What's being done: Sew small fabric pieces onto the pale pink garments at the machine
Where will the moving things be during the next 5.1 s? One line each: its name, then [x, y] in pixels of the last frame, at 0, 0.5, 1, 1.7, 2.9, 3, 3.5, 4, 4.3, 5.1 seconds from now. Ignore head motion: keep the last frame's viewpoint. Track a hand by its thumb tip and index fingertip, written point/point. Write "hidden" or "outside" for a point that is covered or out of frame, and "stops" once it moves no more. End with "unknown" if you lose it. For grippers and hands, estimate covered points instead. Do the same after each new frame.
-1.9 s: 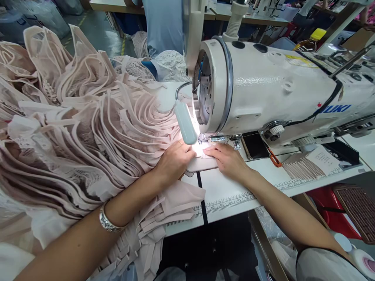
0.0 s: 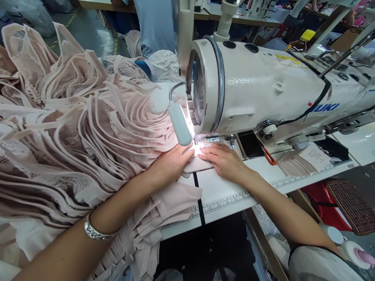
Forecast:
pale pink lace bra: [139, 151] [140, 151] [147, 149] [141, 140] [137, 139] [137, 138] [137, 140] [137, 133] hidden hidden
small pink fabric tab: [201, 160] [202, 159] [204, 159] [207, 155] [204, 153] [204, 153] [203, 153] hidden hidden hidden
pale pink lace bra: hidden hidden hidden hidden hidden hidden hidden [174, 178] [151, 164] [147, 158]
left hand: [187, 158]/[193, 157] [191, 157]/[193, 152] [192, 155]/[189, 143] [185, 144]/[191, 143] [187, 145]/[192, 146] [187, 145]/[192, 145] [187, 145]/[189, 149] [176, 141]/[183, 147] [163, 199]/[153, 212] [180, 160]/[182, 160]
right hand: [212, 157]/[197, 158] [211, 156]/[196, 151] [213, 155]/[198, 146] [214, 152]/[202, 148] [210, 153]/[197, 146] [210, 153]/[197, 146] [210, 152]/[201, 151] [194, 174]/[191, 172] [204, 172]/[207, 179] [304, 158]/[306, 156]

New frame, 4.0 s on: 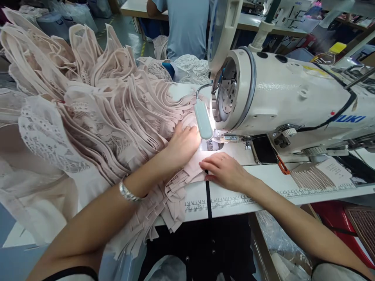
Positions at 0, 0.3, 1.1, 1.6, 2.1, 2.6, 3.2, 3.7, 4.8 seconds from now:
pale pink lace bra: [186, 170] [170, 152] [166, 147] [173, 152] [167, 149] [167, 148] [167, 149] [168, 149] [159, 158]
small pink fabric tab: hidden hidden [330, 169] [241, 171] [230, 151] [222, 156] stops
left hand: [193, 136]/[198, 143] [177, 185]/[168, 195] [195, 154]/[195, 155] [209, 169]/[217, 163] [201, 160]/[211, 153] [201, 161]/[209, 155] [200, 164]/[212, 158] [204, 164]/[214, 156] [208, 160]/[216, 153]
right hand: [206, 169]/[202, 167] [216, 167]/[218, 175] [320, 170]/[323, 169] [247, 156]/[241, 155] [237, 156]/[230, 157] [226, 156]/[224, 157] [217, 149]/[218, 155] [217, 152]/[215, 155] [224, 152]/[210, 147]

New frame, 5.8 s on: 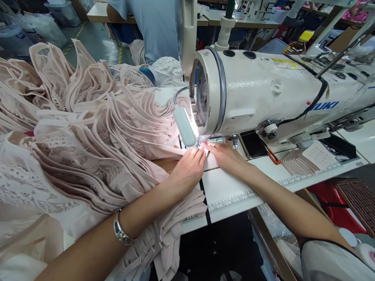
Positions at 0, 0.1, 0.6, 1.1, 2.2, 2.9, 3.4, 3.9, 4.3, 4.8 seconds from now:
pale pink lace bra: [149, 169] [150, 169] [144, 159] [143, 156] [144, 156] [143, 153] [145, 152] [150, 149] [145, 145] [146, 145]
left hand: [199, 161]/[205, 152] [200, 161]/[206, 152] [190, 153]/[194, 155] [198, 157]/[202, 158] [190, 160]/[198, 160] [194, 156]/[196, 155] [197, 154]/[198, 144] [191, 151]/[193, 152] [196, 151]/[197, 143] [196, 151]/[197, 143]
right hand: [213, 150]/[202, 152] [213, 150]/[202, 151] [217, 155]/[203, 154] [219, 150]/[206, 154] [216, 158]/[202, 161] [215, 156]/[202, 155] [216, 153]/[201, 149] [214, 149]/[204, 145] [218, 152]/[205, 148] [218, 153]/[203, 149]

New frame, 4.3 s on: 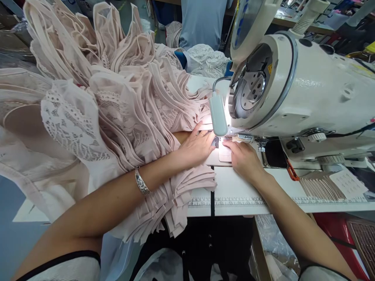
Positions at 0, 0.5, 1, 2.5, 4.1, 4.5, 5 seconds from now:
pale pink lace bra: hidden hidden hidden [177, 158] [176, 138] stops
small pink fabric tab: hidden hidden hidden hidden [255, 172] [235, 157] [232, 155]
left hand: [215, 144]/[217, 138] [215, 145]/[217, 137] [214, 145]/[215, 137] [183, 163]/[179, 166] [206, 158]/[204, 163] [206, 160]/[202, 165] [210, 159]/[205, 162]
right hand: [235, 152]/[222, 144] [234, 153]/[220, 145] [233, 153]/[220, 143] [214, 180]/[218, 187] [269, 172]/[257, 172] [241, 154]/[238, 152] [223, 165]/[222, 169]

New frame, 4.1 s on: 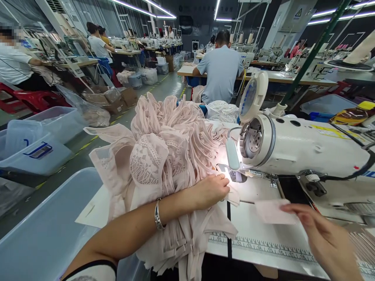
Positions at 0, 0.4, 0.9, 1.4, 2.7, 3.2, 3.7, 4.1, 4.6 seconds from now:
pale pink lace bra: [198, 169] [198, 169] [199, 168] [199, 169] [201, 177] [203, 177] [202, 169] [202, 175] [201, 177]
small pink fabric tab: [274, 212] [251, 192] [248, 189] [248, 188] [252, 192] [249, 190] [244, 189] [244, 189] [241, 187]
left hand: [223, 189]/[221, 194] [222, 191]/[219, 195] [226, 190]/[222, 193] [226, 190]/[222, 194] [232, 203]/[240, 200] [225, 192]/[231, 186] [224, 182]/[231, 178] [228, 195]/[236, 187] [228, 191]/[232, 193]
right hand: [288, 211]/[277, 211] [256, 189]/[254, 187] [239, 198]/[238, 202] [243, 197]/[236, 201] [251, 204]/[243, 203] [260, 194]/[255, 190] [241, 182]/[242, 187] [242, 182]/[245, 188] [242, 189]/[234, 186]

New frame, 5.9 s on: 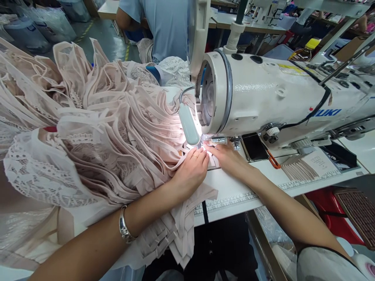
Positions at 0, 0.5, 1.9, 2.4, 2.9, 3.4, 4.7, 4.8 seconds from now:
pale pink lace bra: [159, 161] [159, 160] [150, 154] [150, 155] [150, 156] [152, 155] [160, 139] [161, 138]
left hand: [202, 162]/[208, 155] [200, 161]/[206, 153] [198, 157]/[203, 159] [199, 161]/[203, 162] [203, 168]/[202, 156] [200, 159]/[204, 151] [186, 150]/[191, 146] [186, 149]/[193, 144]
right hand: [213, 152]/[202, 149] [212, 152]/[203, 152] [220, 152]/[207, 153] [216, 159]/[205, 163] [215, 158]/[202, 161] [216, 157]/[202, 156] [216, 151]/[207, 152] [217, 152]/[207, 152]

